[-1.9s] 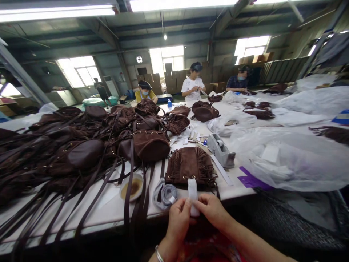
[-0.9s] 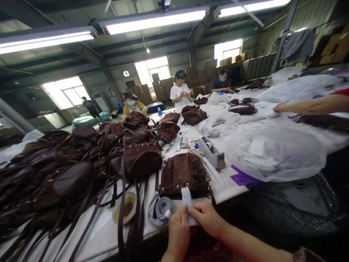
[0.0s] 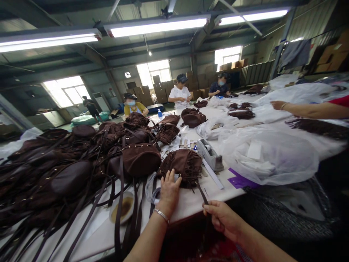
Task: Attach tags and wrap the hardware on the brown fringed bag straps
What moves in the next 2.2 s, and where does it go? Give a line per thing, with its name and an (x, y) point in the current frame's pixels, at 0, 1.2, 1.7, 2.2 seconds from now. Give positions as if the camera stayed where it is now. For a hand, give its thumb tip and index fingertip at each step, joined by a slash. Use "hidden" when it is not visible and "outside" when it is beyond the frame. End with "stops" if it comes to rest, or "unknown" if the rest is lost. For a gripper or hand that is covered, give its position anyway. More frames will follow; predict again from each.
brown strap with metal clasp: (204, 199) (187, 220) (210, 176) (203, 180)
right hand: (204, 207)/(205, 211) (184, 222)/(187, 225) unknown

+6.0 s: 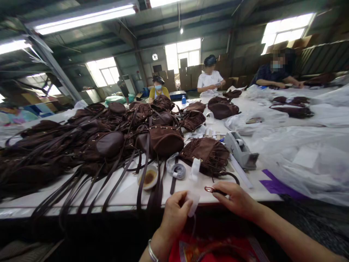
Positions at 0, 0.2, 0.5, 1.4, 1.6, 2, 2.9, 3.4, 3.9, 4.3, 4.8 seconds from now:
brown strap with metal clasp: (218, 191) (219, 197) (215, 200) (213, 204) (215, 205) (215, 204) (216, 196) (220, 183) (222, 175) (219, 179) (223, 182)
translucent white wrapping sleeve: (192, 203) (197, 205) (205, 208) (207, 207) (208, 204) (211, 206) (212, 206) (218, 181) (221, 175) (220, 183) (223, 184)
left hand: (191, 200)/(190, 192) (194, 200)/(196, 206) (201, 203)/(204, 212) (208, 208)/(209, 213) (207, 205)/(209, 212) (213, 208)/(216, 216) (210, 198)/(210, 213) (213, 179)/(214, 188) (221, 172)/(220, 179) (223, 181)/(220, 189) (223, 178)/(222, 183)
right hand: (214, 194)/(211, 194) (215, 198)/(212, 200) (215, 203)/(221, 208) (215, 208)/(219, 211) (220, 212)/(219, 207) (217, 205)/(219, 207) (219, 196)/(216, 195) (225, 176)/(221, 176) (226, 176)/(223, 176) (225, 178)/(222, 177) (230, 181)/(227, 184)

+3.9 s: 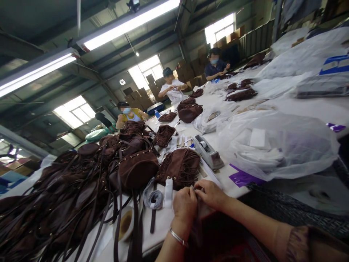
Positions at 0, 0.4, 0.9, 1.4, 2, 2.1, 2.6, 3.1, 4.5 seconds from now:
brown strap with metal clasp: (194, 191) (192, 195) (196, 199) (198, 209) (192, 221) (187, 227) (184, 222) (191, 217) (188, 214)
translucent white wrapping sleeve: (193, 191) (194, 201) (196, 201) (198, 211) (193, 215) (188, 225) (183, 221) (193, 217) (189, 215)
left hand: (191, 188)/(194, 195) (195, 197)/(196, 207) (195, 194)/(197, 199) (195, 197)/(198, 193) (186, 242)/(189, 245) (181, 235)/(186, 238) (183, 227)/(187, 233) (183, 213)/(186, 212) (182, 215)/(185, 218)
right hand: (197, 190)/(195, 191) (198, 192)/(196, 192) (201, 195)/(199, 199) (194, 193)/(197, 183) (199, 199)/(196, 186) (193, 219)/(186, 213) (193, 218)/(197, 223) (203, 210)/(199, 214) (196, 215)/(196, 214)

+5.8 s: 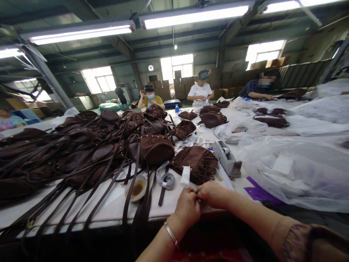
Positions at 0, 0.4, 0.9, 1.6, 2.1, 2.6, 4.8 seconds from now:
brown strap with metal clasp: (197, 194) (197, 192) (201, 196) (197, 194) (200, 194) (198, 192) (207, 195)
translucent white wrapping sleeve: (197, 195) (197, 191) (201, 197) (198, 197) (202, 196) (199, 193) (207, 193)
left hand: (196, 202)/(202, 203) (199, 200)/(203, 201) (199, 205)/(202, 205) (199, 202)/(202, 199) (197, 202)/(201, 199) (194, 200)/(198, 197) (211, 195)/(206, 202)
right hand: (204, 199)/(202, 201) (205, 199)/(203, 201) (211, 201)/(203, 200) (203, 206)/(202, 201) (226, 183)/(224, 185) (223, 185)/(221, 188) (207, 200)/(206, 204)

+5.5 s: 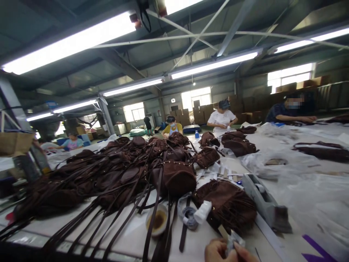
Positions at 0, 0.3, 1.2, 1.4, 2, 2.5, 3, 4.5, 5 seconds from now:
brown strap with metal clasp: (235, 245) (233, 246) (226, 245) (225, 247) (226, 248) (228, 251) (227, 254) (226, 247) (226, 248)
translucent white wrapping sleeve: (236, 243) (234, 244) (228, 249) (227, 250) (228, 250) (229, 254) (228, 258) (226, 250) (227, 251)

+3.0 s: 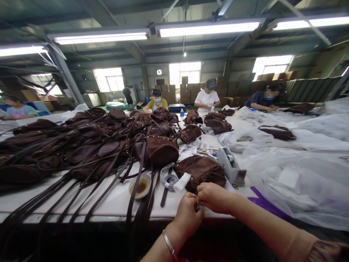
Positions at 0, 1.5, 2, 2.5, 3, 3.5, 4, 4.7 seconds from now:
brown strap with metal clasp: (198, 205) (198, 201) (198, 201) (198, 201) (199, 202) (198, 204) (199, 200) (200, 198)
translucent white wrapping sleeve: (199, 207) (198, 203) (198, 203) (199, 204) (199, 204) (198, 206) (199, 200) (201, 198)
right hand: (201, 203)/(203, 206) (245, 166)/(247, 174) (236, 164)/(238, 168) (243, 174)/(242, 178) (218, 203)/(215, 207) (199, 206)/(204, 214) (197, 204)/(203, 211) (201, 201)/(205, 207)

